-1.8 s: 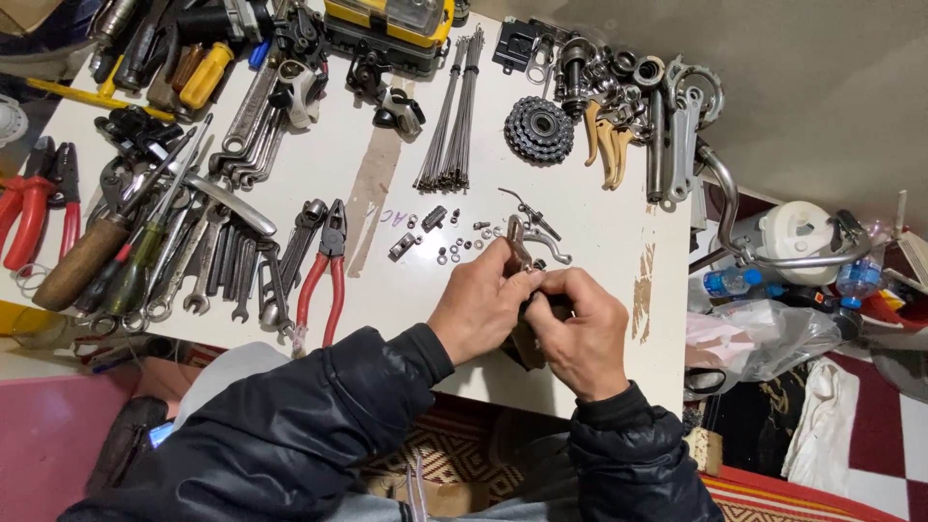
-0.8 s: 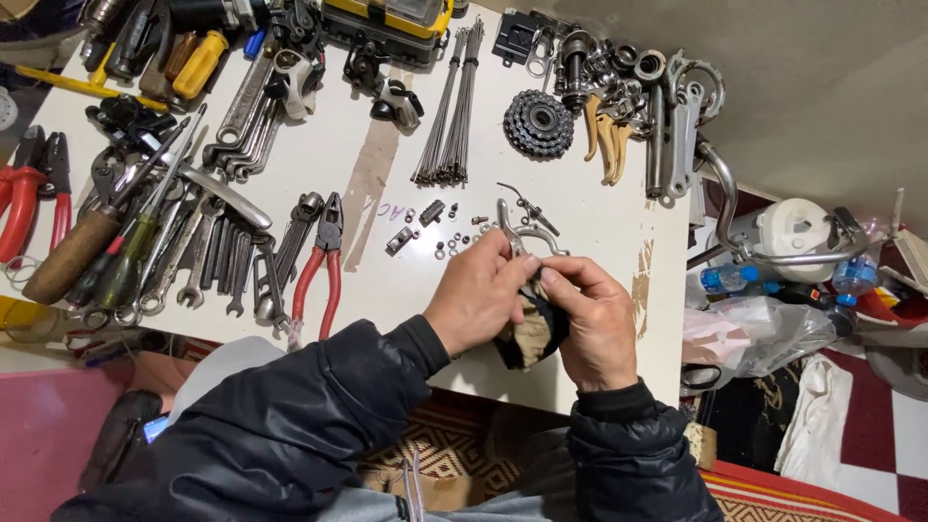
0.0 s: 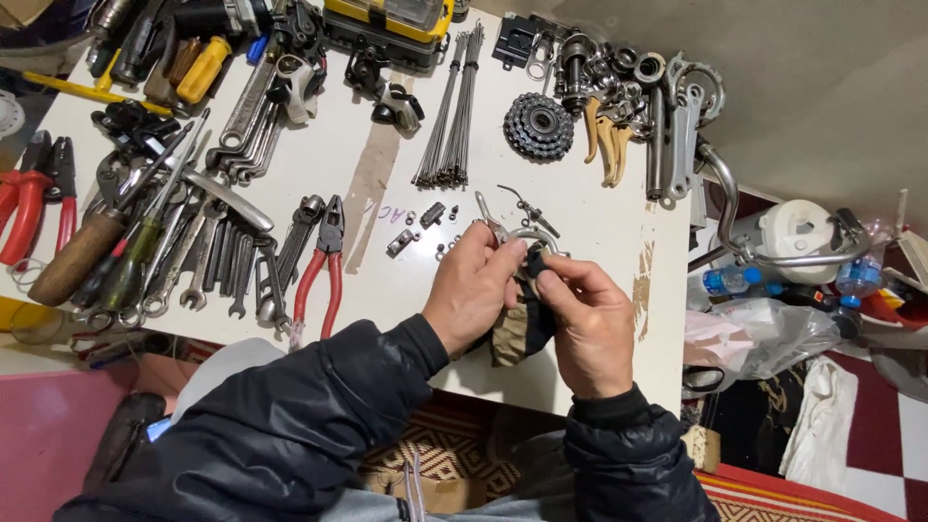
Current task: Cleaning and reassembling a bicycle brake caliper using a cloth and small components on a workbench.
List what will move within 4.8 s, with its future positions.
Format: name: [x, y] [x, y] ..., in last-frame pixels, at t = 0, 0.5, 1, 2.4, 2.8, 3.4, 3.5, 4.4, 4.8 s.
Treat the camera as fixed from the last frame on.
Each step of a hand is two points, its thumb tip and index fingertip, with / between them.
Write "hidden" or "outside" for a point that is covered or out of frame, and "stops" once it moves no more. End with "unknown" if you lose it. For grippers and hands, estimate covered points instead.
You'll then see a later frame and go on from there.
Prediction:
silver Y-shaped brake caliper arm: [505, 239] [500, 240] [496, 243] [513, 242] [522, 231] [543, 245] [542, 244] [547, 278] [548, 259]
black and tan cloth: [523, 316] [536, 300] [523, 313] [532, 318] [557, 303] [543, 305] [547, 307] [560, 295] [575, 296]
left hand: [518, 244]/[516, 265] [512, 233]/[514, 253] [517, 240]/[516, 262] [524, 249]/[522, 258] [519, 251]/[529, 239] [525, 290]/[545, 264] [528, 281]/[543, 261] [537, 296]/[532, 298] [540, 283]/[539, 273]
right hand: [541, 276]/[545, 258] [553, 267]/[581, 242] [530, 280]/[535, 259] [533, 289]/[538, 269] [580, 265]/[600, 244] [547, 275]/[552, 261] [558, 276]/[567, 263] [562, 263]/[570, 258] [618, 247]/[624, 241]

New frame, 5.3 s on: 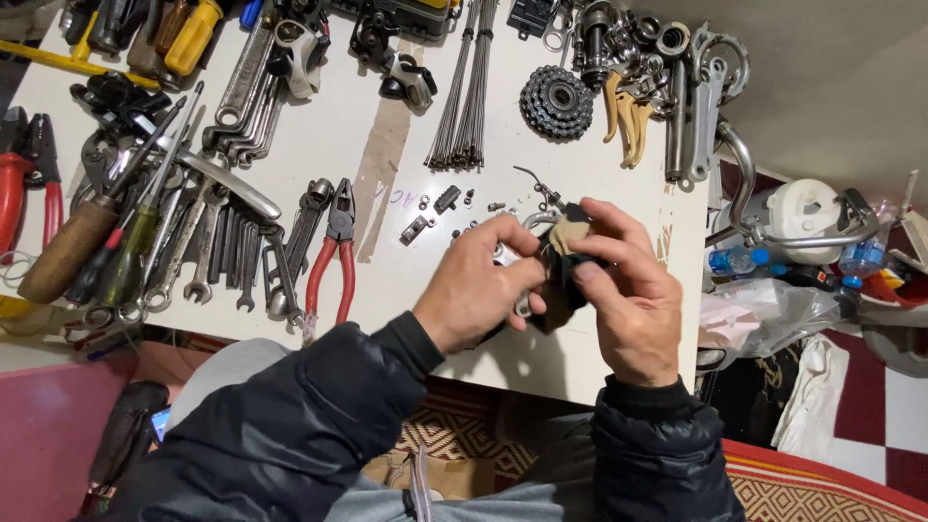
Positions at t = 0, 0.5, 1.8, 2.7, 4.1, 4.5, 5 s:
silver Y-shaped brake caliper arm: [516, 261] [533, 271] [551, 283] [564, 301] [544, 268] [534, 260] [533, 262]
black and tan cloth: [561, 271] [568, 272] [566, 297] [587, 282] [586, 287] [573, 271] [571, 288]
left hand: [542, 265]/[539, 258] [536, 281]/[540, 255] [530, 279]/[542, 284] [541, 296]/[548, 307] [557, 271]/[542, 268] [544, 249]/[545, 260] [542, 254]/[539, 266]
right hand: [572, 268]/[571, 242] [578, 243]/[582, 228] [568, 261]/[577, 243] [608, 235]/[609, 231] [634, 238]/[618, 237] [588, 252]/[584, 236] [583, 258]/[586, 239]

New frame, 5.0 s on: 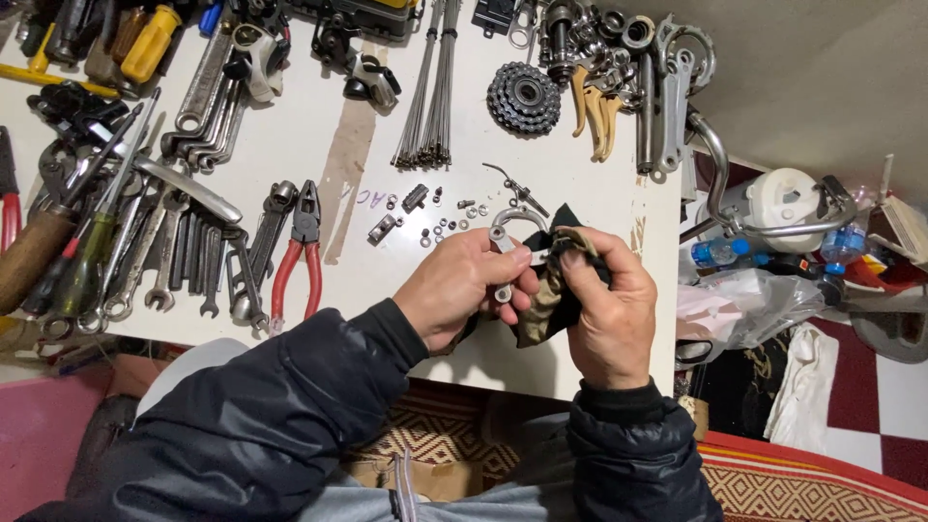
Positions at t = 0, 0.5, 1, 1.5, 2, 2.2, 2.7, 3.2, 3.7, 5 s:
silver Y-shaped brake caliper arm: [513, 258] [509, 253] [521, 258] [520, 267] [513, 260] [522, 274] [520, 232] [533, 230] [503, 288] [539, 284]
black and tan cloth: [551, 283] [542, 285] [550, 285] [545, 285] [545, 287] [549, 287] [551, 281] [525, 312] [510, 321] [542, 301]
left hand: [522, 250]/[521, 263] [523, 253]/[516, 264] [530, 263]/[528, 270] [531, 276]/[527, 280] [525, 264]/[520, 265] [532, 285]/[530, 284] [513, 234]/[509, 236] [518, 226]/[505, 243] [523, 236]/[512, 239] [515, 250]/[513, 273]
right hand: [562, 252]/[564, 234] [554, 254]/[547, 231] [573, 241]/[567, 219] [558, 249]/[549, 230] [551, 256]/[549, 234] [552, 255]/[548, 234] [613, 237]/[596, 232] [543, 264]/[539, 261] [520, 289]/[509, 282] [571, 252]/[576, 234]

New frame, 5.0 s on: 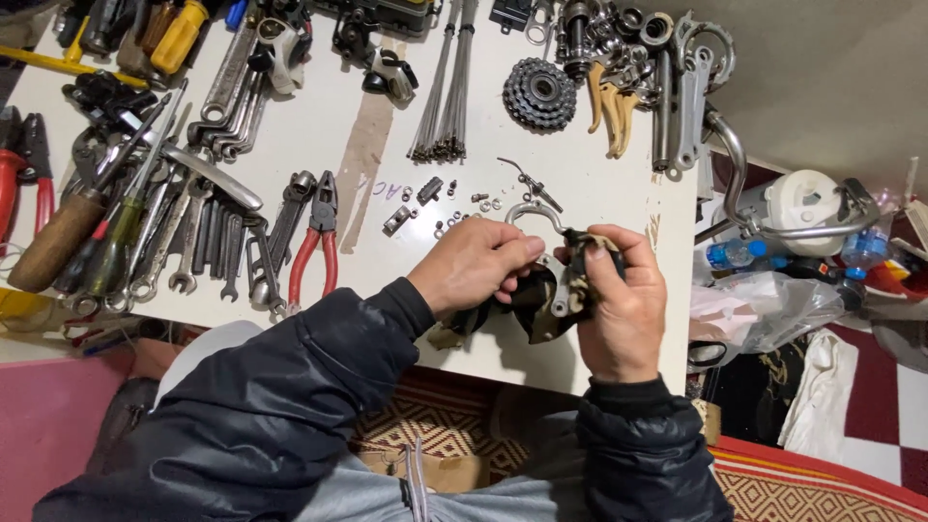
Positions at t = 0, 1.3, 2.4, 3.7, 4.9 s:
silver Y-shaped brake caliper arm: [555, 278] [557, 272] [548, 263] [566, 258] [564, 283]
black and tan cloth: [558, 294] [565, 287] [556, 300] [568, 298] [599, 276]
left hand: [533, 244]/[530, 267] [544, 246]/[543, 276] [543, 240]/[539, 274] [550, 254]/[558, 285] [563, 290]/[564, 296]
right hand: [589, 247]/[595, 229] [585, 251]/[594, 225] [563, 281]/[567, 260] [592, 247]/[600, 242] [658, 219]/[625, 221]

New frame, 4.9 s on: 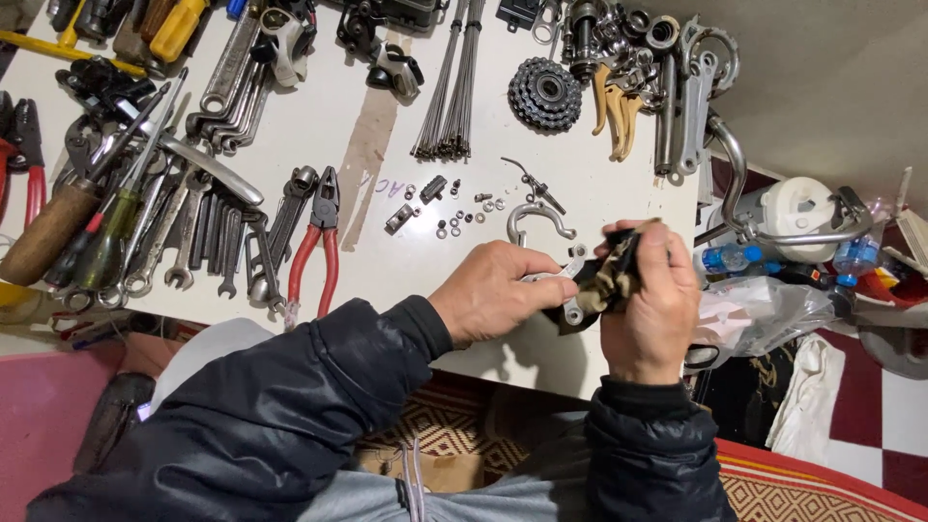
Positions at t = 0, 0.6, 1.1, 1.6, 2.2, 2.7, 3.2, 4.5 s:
silver Y-shaped brake caliper arm: [566, 284] [544, 287] [545, 293] [557, 311] [552, 324] [562, 267] [556, 288] hidden
black and tan cloth: [602, 278] [563, 264] [566, 272] [565, 297] [557, 301] [526, 318] [521, 329] [579, 317]
left hand: [565, 292]/[565, 297] [556, 291]/[534, 310] [566, 300]/[540, 317] [555, 322]/[551, 319] [556, 328]/[548, 327] [559, 279]/[561, 283] [552, 280]/[555, 279] [553, 313]/[530, 319]
right hand: [663, 222]/[629, 223] [572, 242]/[560, 252] [572, 243]/[570, 270] [567, 262]/[570, 275] [553, 262]/[556, 274] [579, 266]/[580, 243] [527, 318]/[540, 282] [566, 288]/[563, 268]

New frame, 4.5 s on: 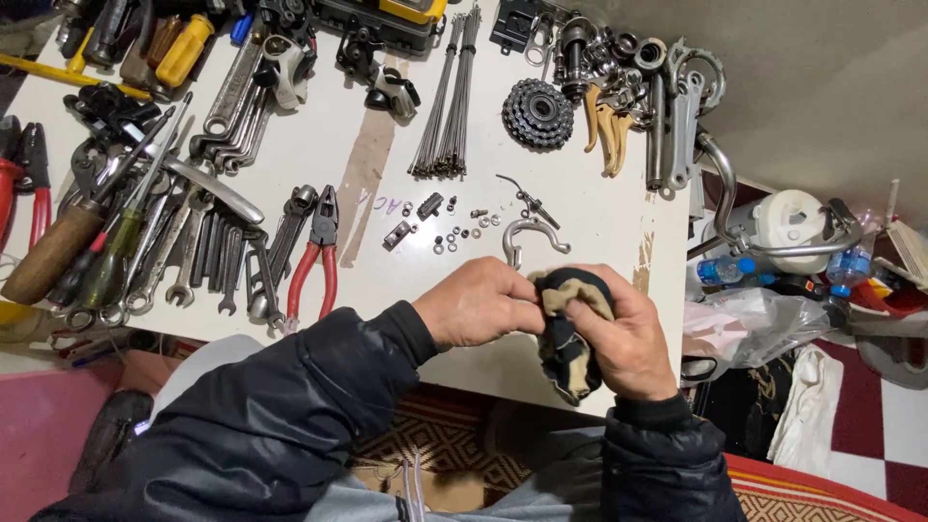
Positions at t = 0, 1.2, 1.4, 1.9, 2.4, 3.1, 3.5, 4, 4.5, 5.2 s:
silver Y-shaped brake caliper arm: hidden [554, 328] [552, 334] [522, 369] [544, 329] [554, 296] [546, 315] [553, 297] stops
black and tan cloth: [571, 328] [578, 316] [580, 319] [581, 360] [569, 338] [591, 309] [576, 312] [594, 316] [582, 304] [589, 302]
left hand: [547, 325]/[525, 331] [547, 320]/[548, 318] [551, 320]/[546, 323] [524, 358]/[538, 356] [535, 342]/[516, 340] [546, 303]/[544, 305] [543, 305]/[545, 310] [542, 306]/[545, 307] [543, 303]/[546, 306] [541, 300]/[538, 304]
right hand: [558, 300]/[555, 281] [581, 296]/[589, 257] [582, 287]/[586, 270] [571, 339]/[561, 312] [564, 307]/[569, 293] [624, 264]/[620, 245] [580, 294]/[586, 273] [619, 279]/[614, 266] [603, 260]/[595, 244] [609, 259]/[605, 238]

